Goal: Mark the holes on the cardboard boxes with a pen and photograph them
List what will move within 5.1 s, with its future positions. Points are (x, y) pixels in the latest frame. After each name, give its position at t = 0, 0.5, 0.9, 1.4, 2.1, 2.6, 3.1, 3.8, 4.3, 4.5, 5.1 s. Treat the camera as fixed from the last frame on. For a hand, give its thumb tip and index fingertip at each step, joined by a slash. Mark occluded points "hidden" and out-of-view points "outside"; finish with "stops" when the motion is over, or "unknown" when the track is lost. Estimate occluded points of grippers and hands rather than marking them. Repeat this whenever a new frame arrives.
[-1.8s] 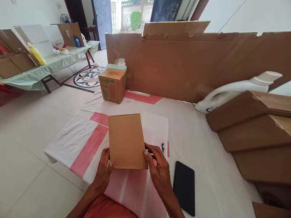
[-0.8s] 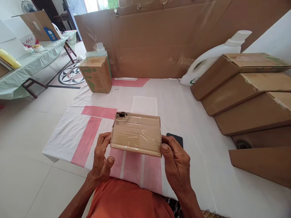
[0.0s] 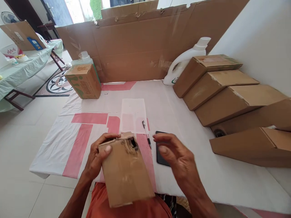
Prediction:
plain cardboard box with a torn corner: (125, 171) (131, 173) (135, 164) (133, 165) (131, 172) (133, 175) (133, 175) (133, 172) (131, 175) (132, 177) (119, 172)
clear pen with black grip: (146, 134) (146, 134) (146, 134) (148, 131) (172, 141) (155, 140) (175, 135) (147, 128) (146, 135) stops
black smartphone: (163, 148) (163, 148) (163, 148) (163, 148) (163, 148) (163, 148) (163, 148) (163, 148) (164, 147) (175, 154) (175, 161)
left hand: (110, 146)/(118, 138) (136, 161)/(133, 145) (135, 155)/(134, 148) (130, 155)/(130, 141) (132, 170)/(133, 143) (136, 173)/(137, 146) (134, 172)/(134, 146) (129, 168)/(133, 146) (129, 168)/(133, 146) (131, 170)/(133, 148) (132, 169)/(136, 149)
right hand: (160, 146)/(155, 142) (142, 160)/(136, 143) (142, 159)/(135, 140) (148, 140)/(148, 144) (158, 153)/(156, 149) (150, 162)/(149, 162) (175, 147)/(175, 155) (144, 141)/(147, 142) (159, 150)/(163, 151) (171, 154)/(164, 151) unknown

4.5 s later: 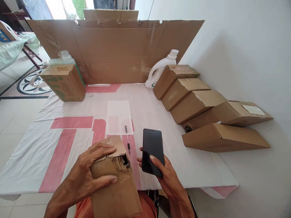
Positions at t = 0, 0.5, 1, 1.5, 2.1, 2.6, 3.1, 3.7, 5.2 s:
plain cardboard box with a torn corner: (115, 180) (94, 190) (90, 186) (112, 189) (116, 179) (97, 161) (101, 150) (92, 149) (197, 157)
black smartphone: (153, 152) (151, 159) (150, 168) (147, 184) (148, 144) (146, 145) stops
left hand: (114, 174)/(116, 151) (116, 172)/(119, 152) (115, 170)/(118, 151) (115, 171)/(116, 150) (111, 159)/(111, 140) (95, 133)/(101, 127) (90, 150)/(95, 141) (70, 147)/(82, 136) (214, 185)/(196, 149)

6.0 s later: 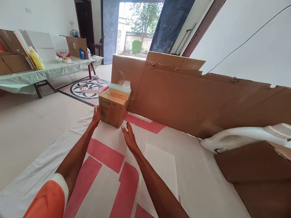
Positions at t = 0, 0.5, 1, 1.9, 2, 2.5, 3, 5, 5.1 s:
cardboard box with green coconut print: (114, 108) (122, 144) outside outside outside hidden outside hidden hidden
left hand: (103, 107)/(101, 105) (102, 168)/(102, 153) outside/(103, 217) outside outside unknown
right hand: (123, 126)/(127, 121) (132, 173)/(138, 156) unknown

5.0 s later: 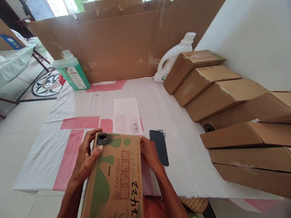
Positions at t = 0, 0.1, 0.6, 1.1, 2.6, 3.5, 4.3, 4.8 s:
cardboard box with green coconut print: (116, 177) (113, 180) (110, 192) (110, 189) (114, 182) (102, 194) (115, 178) (117, 177)
clear pen with black grip: hidden (161, 130) (148, 159) (151, 154) (133, 137) stops
black smartphone: (160, 147) (160, 147) (160, 147) (160, 147) (157, 150) (114, 176) (143, 162) (158, 145)
left hand: (102, 143)/(100, 131) (103, 148)/(101, 131) (107, 159)/(107, 138) (105, 158)/(105, 138) (99, 150)/(98, 136) (102, 153)/(104, 138) (99, 149)/(99, 137) (96, 147)/(96, 136)

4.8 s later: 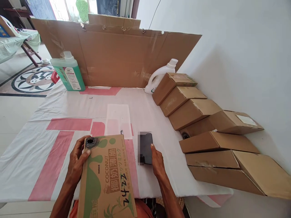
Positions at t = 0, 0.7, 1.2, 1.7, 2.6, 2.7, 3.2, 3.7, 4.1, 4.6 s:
plain cardboard box with a torn corner: (236, 171) (236, 171) (236, 171) (236, 171) (236, 171) (236, 171) (236, 171) (236, 171) (245, 173) (137, 130)
cardboard box with green coconut print: (108, 177) (98, 180) (79, 147) (70, 125) (61, 84) stops
left hand: (89, 148)/(89, 137) (76, 155)/(78, 145) (53, 163)/(70, 159) (71, 144)/(71, 139) (60, 92)/(60, 92) (60, 91)/(60, 91) unknown
right hand: (152, 142)/(157, 155) (142, 160)/(143, 151) (106, 164)/(113, 136) unknown

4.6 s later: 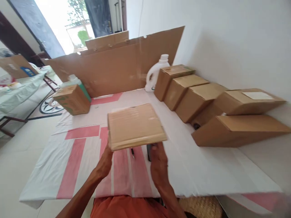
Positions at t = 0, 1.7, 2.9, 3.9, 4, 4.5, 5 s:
plain cardboard box with a torn corner: (135, 127) (107, 139) (102, 166) (105, 161) (105, 162) stops
clear pen with black grip: (133, 153) (133, 153) (133, 153) (143, 136) (142, 134) (124, 148) (134, 146)
left hand: (111, 143)/(117, 130) (81, 153)/(89, 143) (99, 150)/(97, 142) (100, 151)/(98, 134) (102, 153)/(98, 135) (102, 155)/(100, 139) (103, 155)/(99, 139)
right hand: (153, 145)/(149, 135) (118, 145)/(124, 132) (107, 152)/(102, 142) (133, 135)/(136, 139) (134, 132)/(134, 132) (112, 147)/(106, 144) (118, 149)/(113, 153)

